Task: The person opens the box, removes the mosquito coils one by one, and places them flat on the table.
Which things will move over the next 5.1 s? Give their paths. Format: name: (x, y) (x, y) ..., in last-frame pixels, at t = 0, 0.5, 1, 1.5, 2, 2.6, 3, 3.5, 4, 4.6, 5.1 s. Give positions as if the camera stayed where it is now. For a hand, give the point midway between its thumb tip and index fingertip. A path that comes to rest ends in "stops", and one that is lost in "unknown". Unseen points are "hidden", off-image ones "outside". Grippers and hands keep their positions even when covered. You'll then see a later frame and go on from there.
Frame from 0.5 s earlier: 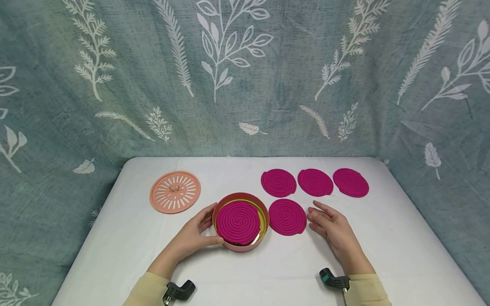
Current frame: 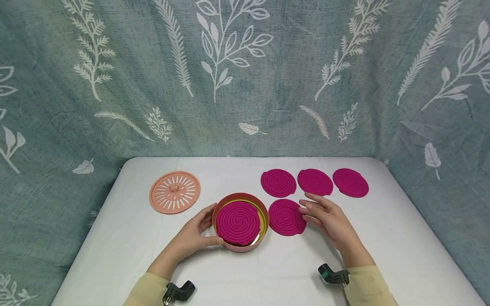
right hand: (309, 198) (287, 190) (266, 190) (250, 193) (241, 193) (241, 194) (242, 192) (244, 189) (246, 189) (246, 194) (245, 203)

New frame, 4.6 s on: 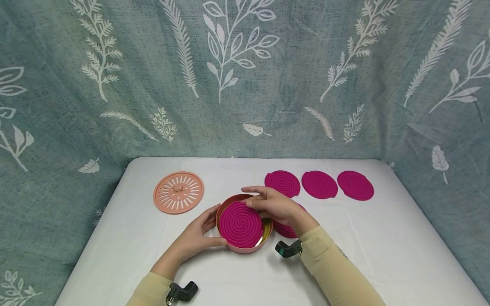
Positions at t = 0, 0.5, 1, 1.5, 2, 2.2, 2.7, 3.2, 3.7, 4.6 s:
magenta spiral mosquito coil: (240, 224) (241, 224) (241, 223) (240, 220) (241, 217) (241, 214) (244, 209) (250, 208) (259, 206) (288, 210)
right hand: (250, 195) (249, 204) (250, 205) (252, 202) (254, 199) (255, 197) (260, 194) (267, 193) (276, 192) (306, 198)

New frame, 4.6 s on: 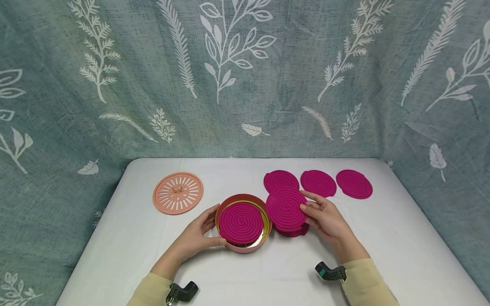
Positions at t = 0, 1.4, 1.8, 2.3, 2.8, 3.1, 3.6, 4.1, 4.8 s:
magenta spiral mosquito coil: (287, 209) (322, 213) (329, 214) stops
right hand: (305, 197) (340, 204) (346, 206) (348, 208) (349, 209) (354, 208) (358, 208) (361, 208) (351, 198)

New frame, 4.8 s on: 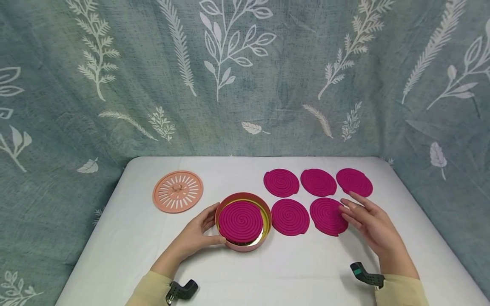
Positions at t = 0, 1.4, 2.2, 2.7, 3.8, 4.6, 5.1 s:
right hand: (351, 197) (258, 190) (244, 194) (244, 194) (247, 192) (252, 190) (253, 195)

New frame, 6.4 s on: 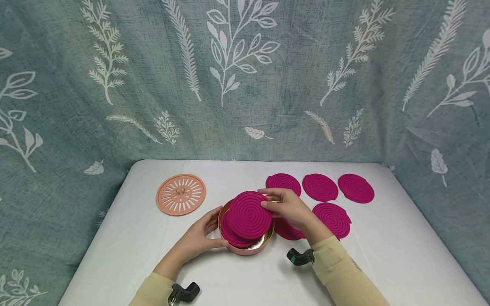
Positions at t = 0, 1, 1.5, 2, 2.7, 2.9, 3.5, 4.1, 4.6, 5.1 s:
magenta spiral mosquito coil: (250, 215) (290, 209) (315, 212) (338, 214) (365, 213) (370, 214) (379, 218) (378, 221) (379, 222) (375, 225)
right hand: (264, 197) (308, 196) (332, 201) (354, 206) (379, 210) (385, 212) (395, 217) (394, 219) (398, 225) (404, 227)

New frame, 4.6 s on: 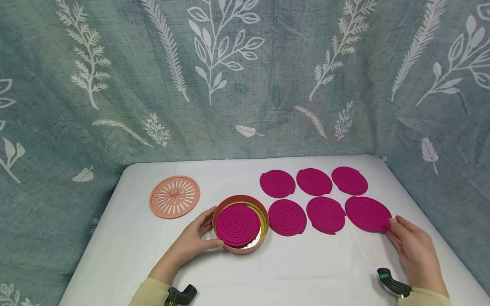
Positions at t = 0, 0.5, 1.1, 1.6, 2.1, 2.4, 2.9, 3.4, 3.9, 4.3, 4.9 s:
right hand: (392, 215) (398, 216) (384, 196) (345, 183) (304, 178) (285, 181) (263, 189) (247, 194) (241, 197) (244, 195) (248, 192)

